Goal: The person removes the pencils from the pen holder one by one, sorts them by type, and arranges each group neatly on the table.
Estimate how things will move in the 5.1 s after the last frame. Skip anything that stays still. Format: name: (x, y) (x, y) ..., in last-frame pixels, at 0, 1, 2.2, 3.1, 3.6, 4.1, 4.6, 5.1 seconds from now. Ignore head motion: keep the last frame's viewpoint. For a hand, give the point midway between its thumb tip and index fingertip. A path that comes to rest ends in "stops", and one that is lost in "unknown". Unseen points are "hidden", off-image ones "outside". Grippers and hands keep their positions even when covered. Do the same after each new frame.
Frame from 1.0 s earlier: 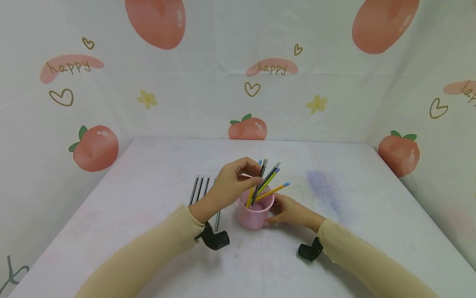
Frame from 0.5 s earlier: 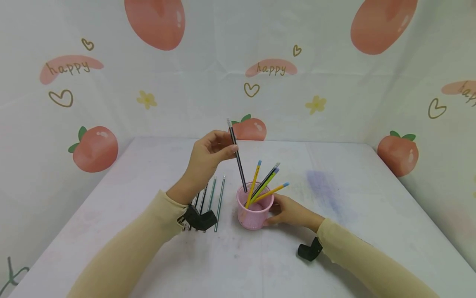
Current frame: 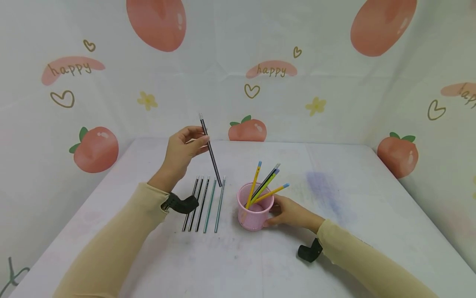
black striped pencil: (210, 151) (188, 185) (183, 203) stops
left hand: (204, 135) (189, 167) (184, 186) (185, 187) (186, 187) (186, 180) (211, 161) (240, 167)

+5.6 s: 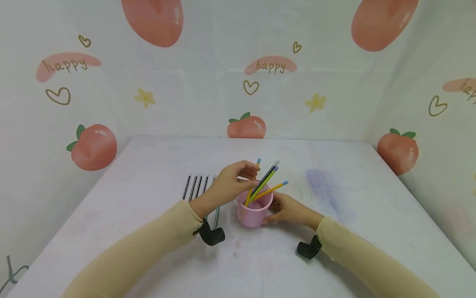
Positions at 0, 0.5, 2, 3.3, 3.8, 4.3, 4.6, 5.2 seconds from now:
black pencil with white eraser: (264, 179) (264, 179) (270, 197) (247, 151) (215, 134) (191, 141) (185, 150) (179, 177)
left hand: (257, 178) (261, 181) (270, 200) (245, 148) (212, 124) (189, 128) (181, 136) (178, 163)

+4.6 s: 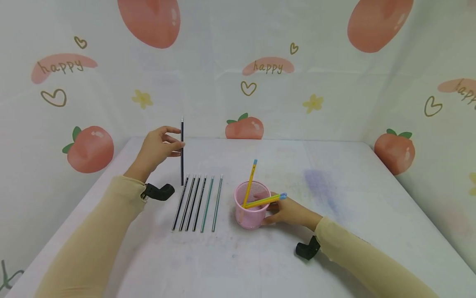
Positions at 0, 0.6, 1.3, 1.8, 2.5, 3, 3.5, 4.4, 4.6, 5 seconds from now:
black pencil with white eraser: (182, 151) (177, 179) (176, 199) (174, 201) stops
left hand: (179, 137) (175, 165) (175, 184) (175, 188) (175, 189) (175, 189) (175, 189) (181, 167) (189, 162) (215, 159)

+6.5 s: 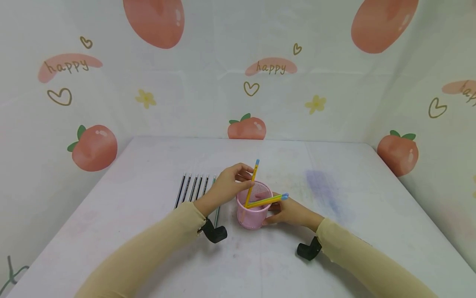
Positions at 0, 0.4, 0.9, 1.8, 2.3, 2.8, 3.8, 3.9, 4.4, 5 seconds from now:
yellow pencil with blue eraser: (252, 183) (252, 183) (249, 176) (220, 142) (194, 152) (178, 172) (172, 200) stops
left hand: (252, 179) (252, 179) (250, 169) (216, 128) (190, 137) (177, 159) (173, 189) stops

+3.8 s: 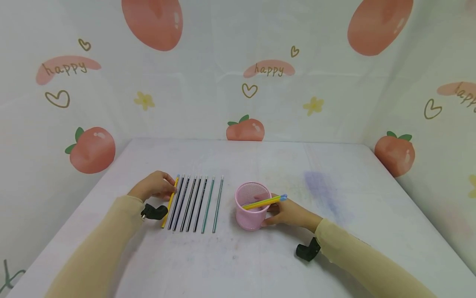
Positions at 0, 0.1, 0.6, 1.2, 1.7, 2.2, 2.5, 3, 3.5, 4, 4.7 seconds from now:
left hand: (172, 191) (172, 191) (172, 192) (172, 191) (171, 190) (179, 173) (200, 163) (242, 175) (264, 199) (270, 205) (268, 209)

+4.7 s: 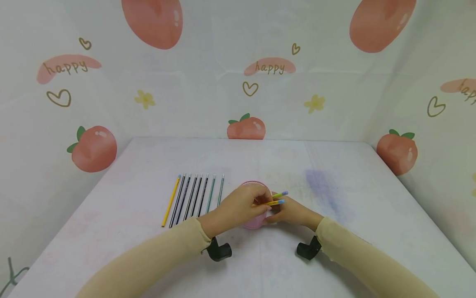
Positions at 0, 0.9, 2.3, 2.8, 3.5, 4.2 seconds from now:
yellow pencil with blue eraser: (265, 204) (248, 175) (177, 167) (167, 191) (165, 198) (165, 199)
left hand: (269, 208) (250, 165) (175, 148) (169, 175) (168, 183) (169, 183)

